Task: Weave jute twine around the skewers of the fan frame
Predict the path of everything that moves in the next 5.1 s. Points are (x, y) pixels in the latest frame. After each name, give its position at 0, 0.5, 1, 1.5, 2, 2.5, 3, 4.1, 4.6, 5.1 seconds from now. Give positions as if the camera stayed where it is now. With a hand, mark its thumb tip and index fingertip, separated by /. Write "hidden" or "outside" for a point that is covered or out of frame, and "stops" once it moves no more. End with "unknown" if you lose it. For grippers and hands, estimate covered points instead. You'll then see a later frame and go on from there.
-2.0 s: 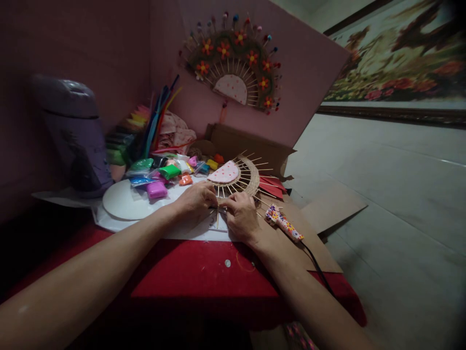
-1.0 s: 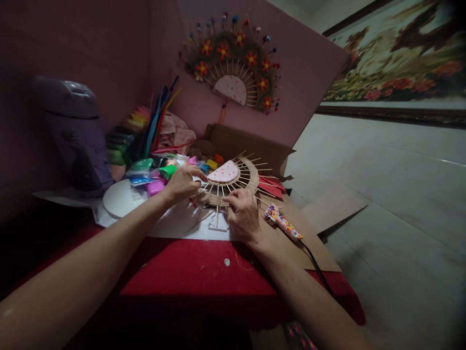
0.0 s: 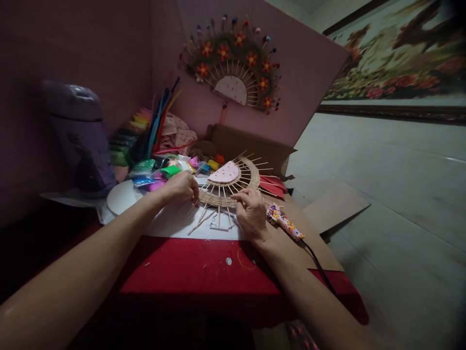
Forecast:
left hand: (189, 194)/(198, 199) (190, 191)/(197, 192) (199, 193)/(205, 185) (205, 199)/(210, 193) (206, 200)/(209, 194) (207, 202)/(209, 198) (214, 210)/(216, 209) stops
right hand: (241, 200)/(231, 199) (241, 200)/(231, 199) (245, 199)/(235, 197) (256, 193)/(246, 190) (254, 194)/(243, 192) (230, 207)/(222, 208) (230, 207)/(222, 209) (233, 205)/(224, 207) stops

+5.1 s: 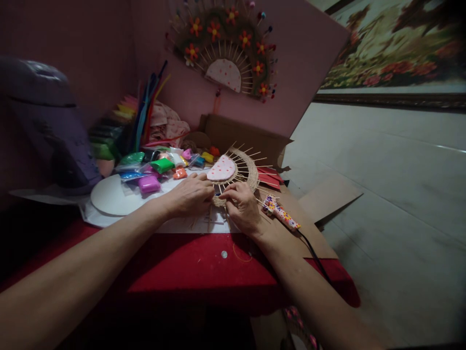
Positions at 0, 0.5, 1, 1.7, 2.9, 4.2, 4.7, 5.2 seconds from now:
floral patterned hot glue gun: (280, 213) (280, 213) (280, 213) (330, 208) (235, 207) (236, 209) (236, 208) (254, 206)
right hand: (228, 199)/(218, 201) (229, 196)/(219, 198) (283, 208)/(287, 203) (318, 214)/(321, 218) (229, 224)/(242, 227) stops

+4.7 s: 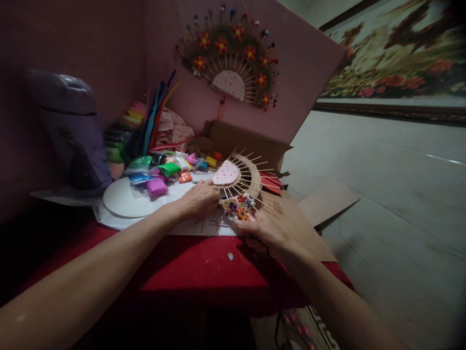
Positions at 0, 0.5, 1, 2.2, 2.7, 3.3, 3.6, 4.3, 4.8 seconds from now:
floral patterned hot glue gun: (242, 211) (259, 210) (278, 209) (289, 219) stops
left hand: (219, 201)/(216, 206) (218, 200)/(215, 206) (217, 201)/(214, 206) (215, 197)/(213, 202) (215, 193)/(213, 198) (219, 192)/(213, 195) (220, 194)/(214, 198) (219, 191)/(218, 196) (214, 191)/(220, 199)

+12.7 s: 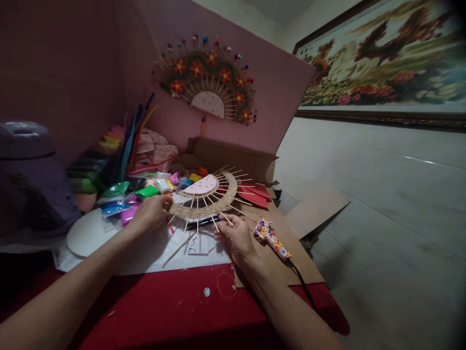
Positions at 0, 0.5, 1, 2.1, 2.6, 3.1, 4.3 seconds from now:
left hand: (166, 209)/(172, 207) (167, 202)/(172, 203) (165, 202)/(169, 202) (161, 197)/(168, 196) (153, 201)/(153, 204) (198, 217)/(198, 219) (201, 222)/(197, 226)
right hand: (218, 220)/(221, 217) (219, 217)/(219, 222) (207, 228)/(206, 230) (226, 236)/(218, 220) (220, 237)/(212, 222) (217, 233)/(212, 222) (217, 234)/(211, 222)

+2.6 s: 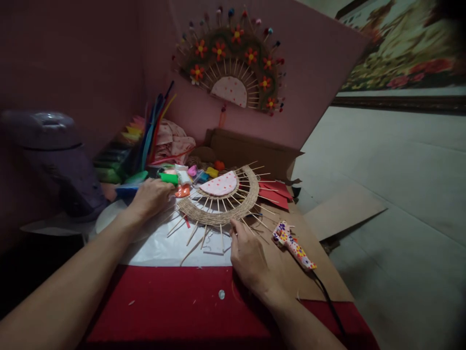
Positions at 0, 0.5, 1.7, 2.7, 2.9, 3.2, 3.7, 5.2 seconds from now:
floral patterned hot glue gun: (293, 246) (293, 246) (293, 246) (293, 246) (293, 246) (291, 242) (281, 241) (244, 231)
left hand: (170, 193)/(171, 195) (215, 214)/(215, 216) (217, 219)/(213, 222) (212, 217)/(212, 222) (212, 217)/(212, 222) (212, 217)/(212, 222) (212, 218)/(213, 224) (217, 219)/(214, 224)
right hand: (236, 236)/(228, 220) (234, 233)/(228, 219) (234, 233)/(227, 220) (254, 236)/(248, 232) (293, 240)/(294, 235) (293, 244)/(290, 238) (271, 251)/(279, 258) (233, 242)/(243, 252)

